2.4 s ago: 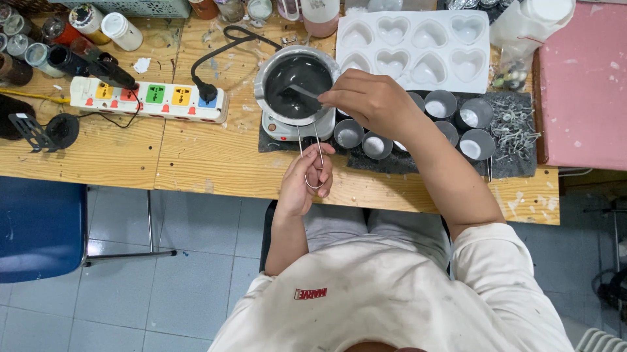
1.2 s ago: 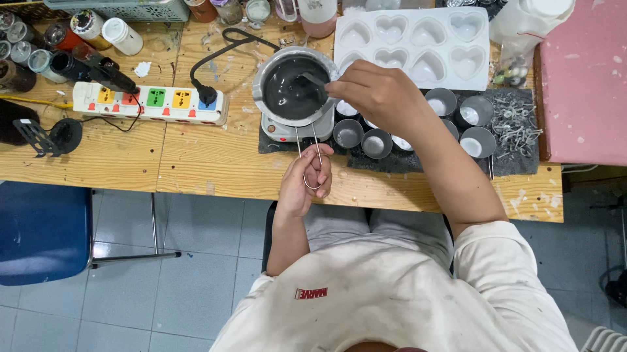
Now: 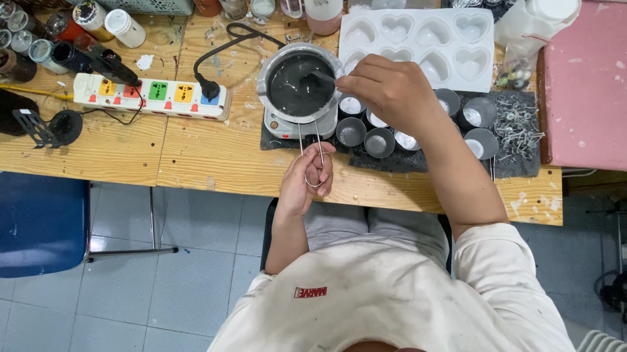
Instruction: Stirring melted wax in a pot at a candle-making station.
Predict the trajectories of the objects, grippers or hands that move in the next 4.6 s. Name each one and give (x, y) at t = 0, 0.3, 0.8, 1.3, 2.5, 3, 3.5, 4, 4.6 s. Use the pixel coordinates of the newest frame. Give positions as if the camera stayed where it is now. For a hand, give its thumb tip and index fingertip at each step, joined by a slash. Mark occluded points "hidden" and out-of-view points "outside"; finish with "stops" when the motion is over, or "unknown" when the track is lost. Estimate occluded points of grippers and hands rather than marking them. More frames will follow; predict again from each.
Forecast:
metal melting pot with wire handle: (301, 85) (299, 85) (305, 83) (310, 79) (304, 91) (309, 94) (314, 89) stops
metal spoon: (324, 78) (309, 98) (312, 89) (323, 92) (321, 94) (333, 89) (330, 90) (326, 99) (335, 100)
left hand: (309, 149)/(332, 151) (310, 149)/(332, 150) (314, 149)/(334, 150) (315, 148)/(337, 145) (317, 140)/(317, 154) (326, 142)/(324, 158) (294, 142)/(301, 146) (258, 106)/(253, 112) (254, 106)/(249, 117)
right hand: (347, 93)/(341, 86) (336, 109)/(329, 101) (330, 110)/(325, 98) (334, 117)/(329, 107) (342, 115)/(330, 103) (351, 115)/(344, 104) (348, 108)/(339, 100) (346, 106)/(338, 101) (356, 111)/(346, 103)

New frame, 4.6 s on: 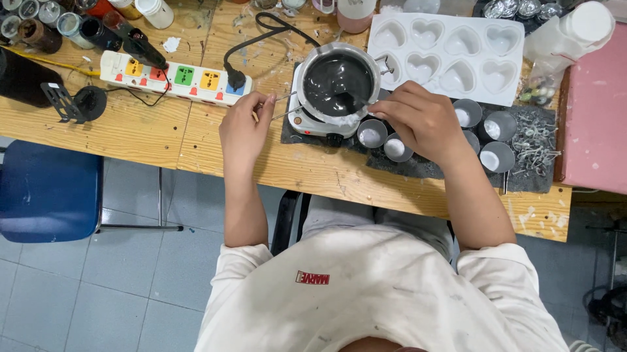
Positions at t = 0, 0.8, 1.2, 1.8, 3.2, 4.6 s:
metal spoon: (361, 102) (366, 85) (348, 89) (375, 76) (371, 72) (408, 57)
left hand: (274, 98)/(267, 108) (275, 128)/(279, 140) (289, 145)/(298, 153) (314, 137)/(338, 150) (329, 141)/(344, 150) (319, 135)/(333, 149)
right hand: (380, 116)/(372, 107) (387, 98)/(381, 91) (372, 104)/(365, 95) (395, 70)/(386, 70) (399, 72)/(394, 73) (461, 58)/(447, 65)

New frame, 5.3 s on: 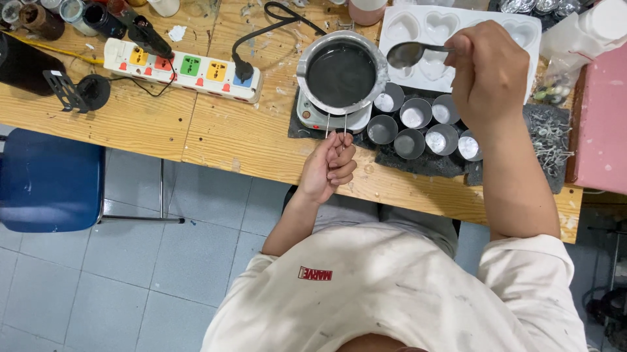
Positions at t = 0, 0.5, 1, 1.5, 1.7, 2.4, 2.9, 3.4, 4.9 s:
metal spoon: (429, 49) (379, 71) (389, 53) (381, 71) (372, 68) (351, 35) (362, 43) (360, 69) (376, 62)
left hand: (332, 132)/(345, 145) (335, 133)/(348, 145) (337, 134)/(348, 145) (338, 134)/(350, 144) (339, 133)/(351, 145) (374, 119)/(386, 130) (376, 111)/(390, 125) (378, 109)/(392, 125) (354, 128)/(365, 137)
right hand: (458, 38)/(452, 50) (395, 73)/(402, 71) (438, 40)/(427, 45) (401, 57)/(394, 62) (405, 55)/(391, 62) (377, 56)/(375, 44) (380, 55)/(387, 49) (372, 56)/(375, 58) (396, 68)/(402, 69)

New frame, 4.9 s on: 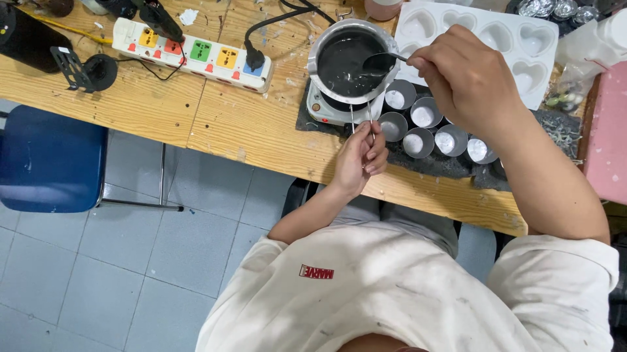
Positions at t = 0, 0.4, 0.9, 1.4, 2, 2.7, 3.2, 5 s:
metal spoon: (394, 58) (371, 84) (376, 62) (362, 85) (367, 87) (370, 91) (372, 75) (343, 28)
left hand: (365, 124)/(375, 134) (365, 126)/(376, 137) (361, 130)/(373, 136) (355, 132)/(366, 138) (345, 132)/(357, 144) (330, 129)/(347, 138) (313, 129)/(333, 132) (305, 43)/(302, 45)
right hand: (413, 64)/(419, 66) (383, 90)/(387, 86) (392, 61)/(397, 65) (380, 91)/(376, 84) (388, 105)/(382, 92) (395, 108)/(391, 96) (385, 99)/(385, 89) (341, 0)/outside

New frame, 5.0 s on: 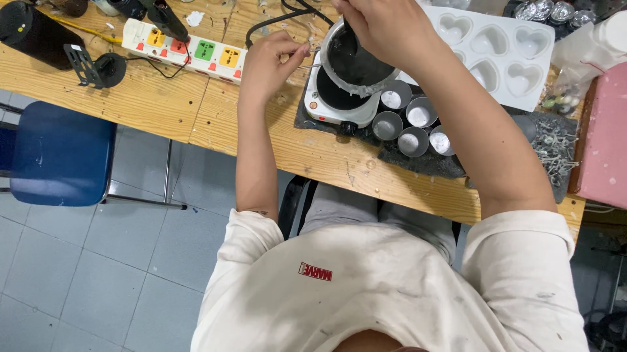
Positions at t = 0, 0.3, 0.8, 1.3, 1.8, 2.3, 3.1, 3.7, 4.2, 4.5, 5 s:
metal melting pot with wire handle: (359, 58) (359, 61) (354, 64) (353, 65) (354, 67) stops
metal spoon: (346, 35) (340, 52) (373, 68) (373, 36) (381, 74) (358, 83) (414, 88) (431, 74) (425, 63) (424, 52) (433, 46)
left hand: (309, 49)/(306, 51) (309, 50)/(306, 52) (297, 67)/(296, 68) (295, 77)/(294, 75) (299, 87)/(294, 90) (304, 96)/(301, 99) (307, 118)/(312, 118) (318, 129)/(323, 129) (325, 125)/(354, 141) (324, 123)/(349, 139) (324, 122)/(347, 140)
right hand: (345, 8)/(349, 6) (339, 36)/(343, 34) (391, 66)/(390, 63) (400, 40)/(400, 35) (396, 65)/(401, 66) (373, 74)/(378, 79) (459, 87)/(448, 95) (472, 56)/(467, 69) (450, 36)/(454, 49) (457, 10)/(455, 31) outside/(474, 32)

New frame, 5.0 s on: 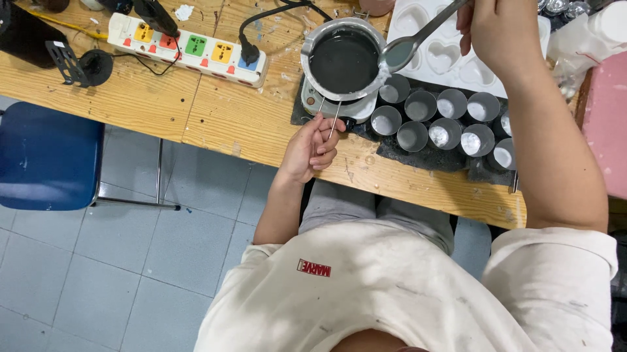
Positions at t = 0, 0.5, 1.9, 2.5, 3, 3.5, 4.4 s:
metal spoon: (424, 33) (426, 29) (428, 60) (425, 52) (419, 33) (419, 40) (415, 76)
right hand: outside/(465, 18) outside/(471, 17) (480, 2)/(465, 32) (481, 2)/(465, 28) (468, 14)/(452, 24) (444, 34)/(456, 31) (438, 90)/(430, 79)

